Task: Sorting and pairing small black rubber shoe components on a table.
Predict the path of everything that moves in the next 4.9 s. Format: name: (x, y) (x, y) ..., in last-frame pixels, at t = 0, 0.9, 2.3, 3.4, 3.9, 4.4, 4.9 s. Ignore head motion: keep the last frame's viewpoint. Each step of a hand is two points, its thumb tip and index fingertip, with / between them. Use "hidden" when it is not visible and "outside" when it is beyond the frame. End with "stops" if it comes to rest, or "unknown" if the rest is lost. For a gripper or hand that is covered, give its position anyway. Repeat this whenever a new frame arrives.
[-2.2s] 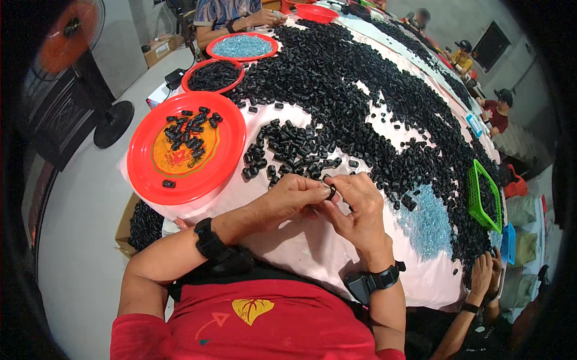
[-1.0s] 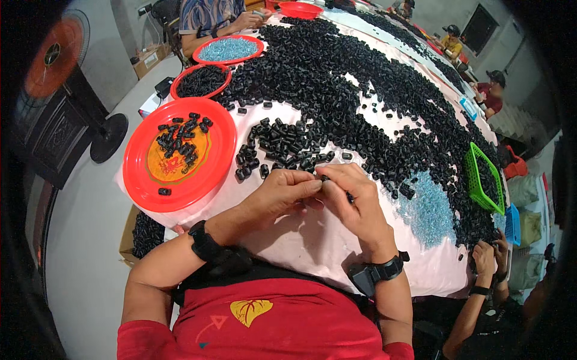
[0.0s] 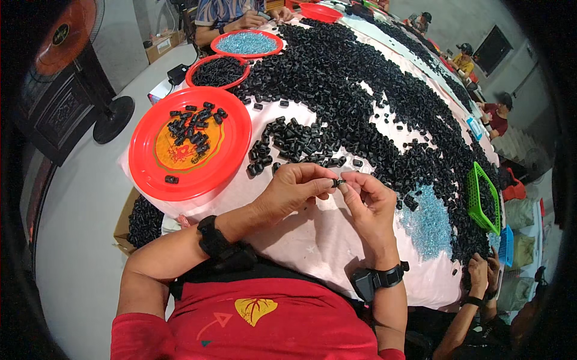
left hand: (331, 186)/(334, 179) (330, 188)/(335, 180) (328, 187)/(329, 188) (332, 187)/(336, 202) (326, 174)/(336, 187) (338, 184)/(340, 204) (200, 100)/(221, 97)
right hand: (342, 187)/(341, 175) (343, 188)/(343, 179) (327, 201)/(332, 178) (333, 198)/(337, 178) (335, 194)/(342, 175) (335, 197)/(341, 175) (338, 191)/(340, 179)

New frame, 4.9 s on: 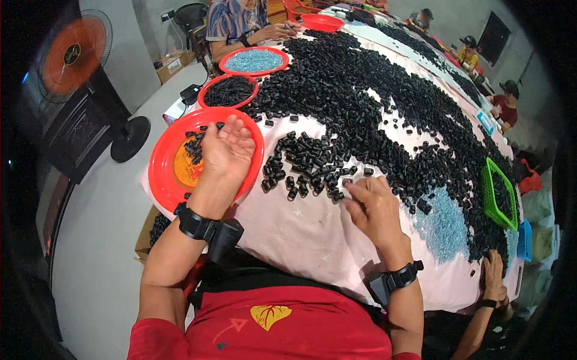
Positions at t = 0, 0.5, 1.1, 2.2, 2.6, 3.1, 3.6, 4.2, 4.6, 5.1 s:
left hand: (212, 121)/(232, 118) (348, 154)/(351, 150) (340, 200)/(350, 185) (334, 192)/(337, 186) (350, 211)/(361, 192) (343, 210)/(351, 198) (348, 214)/(354, 208) (365, 199)/(369, 190) (371, 201)/(367, 197) (371, 191)/(367, 207)
right hand: (350, 201)/(351, 189) (378, 183)/(381, 169) (378, 186)/(376, 171) (375, 199)/(373, 197) (385, 192)/(382, 182) (384, 190)/(381, 184) (393, 197)/(396, 197) (385, 197)/(382, 195) (382, 196)/(377, 194) (384, 197)/(381, 188)

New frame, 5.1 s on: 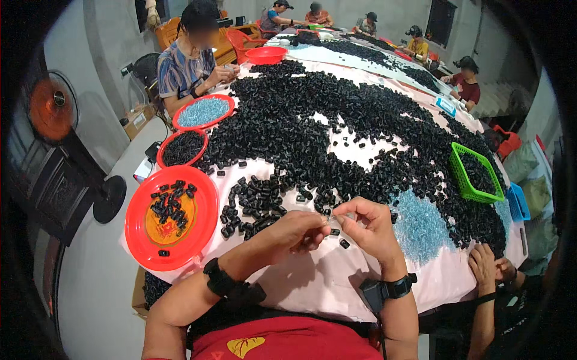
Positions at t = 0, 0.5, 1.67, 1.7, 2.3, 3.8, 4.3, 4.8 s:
left hand: (325, 218)/(324, 234) (315, 215)/(314, 229) (313, 219)/(316, 215) (312, 217)/(317, 218) (297, 217)/(312, 220) (291, 217)/(303, 216) stops
right hand: (340, 220)/(335, 212) (349, 215)/(348, 213) (344, 209)/(342, 205) (344, 210)/(342, 205) (328, 222)/(323, 217) (346, 209)/(338, 199) (338, 207)/(332, 200) (329, 211)/(326, 206)

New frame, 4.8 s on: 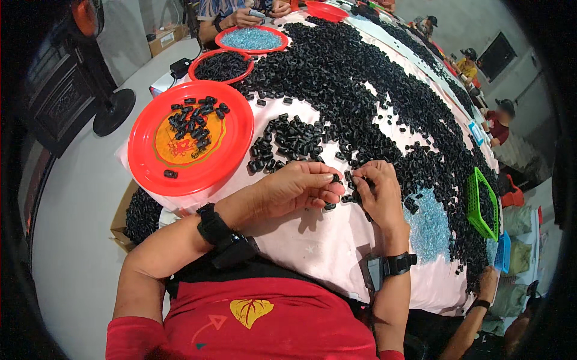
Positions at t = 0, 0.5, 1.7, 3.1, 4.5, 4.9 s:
left hand: (329, 175)/(338, 177) (336, 182)/(343, 184) (337, 181)/(341, 182) (340, 184)/(344, 182) (338, 175)/(341, 181) (340, 176)/(342, 180)
right hand: (360, 178)/(359, 173) (347, 184)/(346, 176) (350, 188)/(345, 175) (354, 190)/(351, 176) (334, 195)/(343, 188) (340, 193)/(347, 193)

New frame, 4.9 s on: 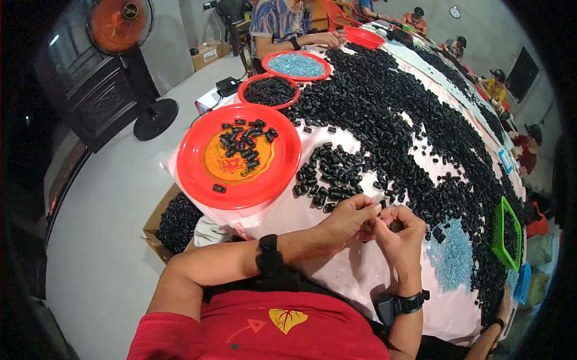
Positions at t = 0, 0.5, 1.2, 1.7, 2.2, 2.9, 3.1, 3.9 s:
small black rubber piece: hidden hidden (379, 218) (372, 220) (367, 217) (368, 219) (370, 219) (375, 219)
left hand: (377, 205)/(378, 209) (320, 102)/(333, 112) (377, 224)/(379, 220) (373, 228)/(370, 221) (367, 222)/(368, 217) stops
right hand: (375, 221)/(382, 221) (378, 222)/(387, 223) (379, 223)/(382, 221) (376, 225)/(375, 221) (416, 211)/(417, 206) (384, 219)/(384, 211) (376, 222)/(375, 210) (377, 223)/(377, 219)

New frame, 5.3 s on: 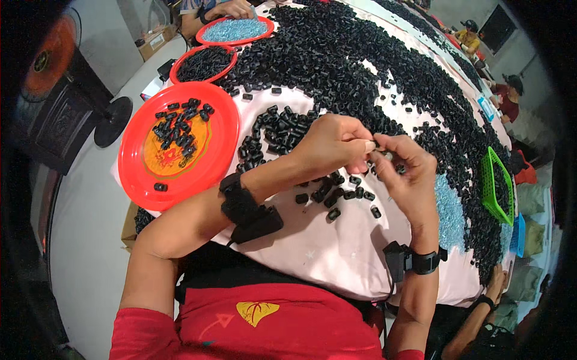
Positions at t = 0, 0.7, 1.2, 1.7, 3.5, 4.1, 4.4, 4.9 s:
small black rubber piece: (375, 144) (366, 153) (360, 159) (359, 157) (360, 157) (358, 163) (358, 164) (358, 155)
left hand: (371, 145)/(370, 147) (359, 146)/(361, 154) (356, 153)/(361, 175) (355, 155)/(359, 177) (353, 159)/(358, 154) (353, 165)/(356, 161) (351, 165)/(353, 159) (354, 159)/(354, 156)
right hand: (375, 157)/(376, 140) (355, 163)/(358, 133) (355, 169)/(359, 142) (352, 169)/(357, 141) (366, 163)/(364, 150) (367, 168)/(361, 156) (366, 170)/(361, 160) (363, 165)/(362, 149)

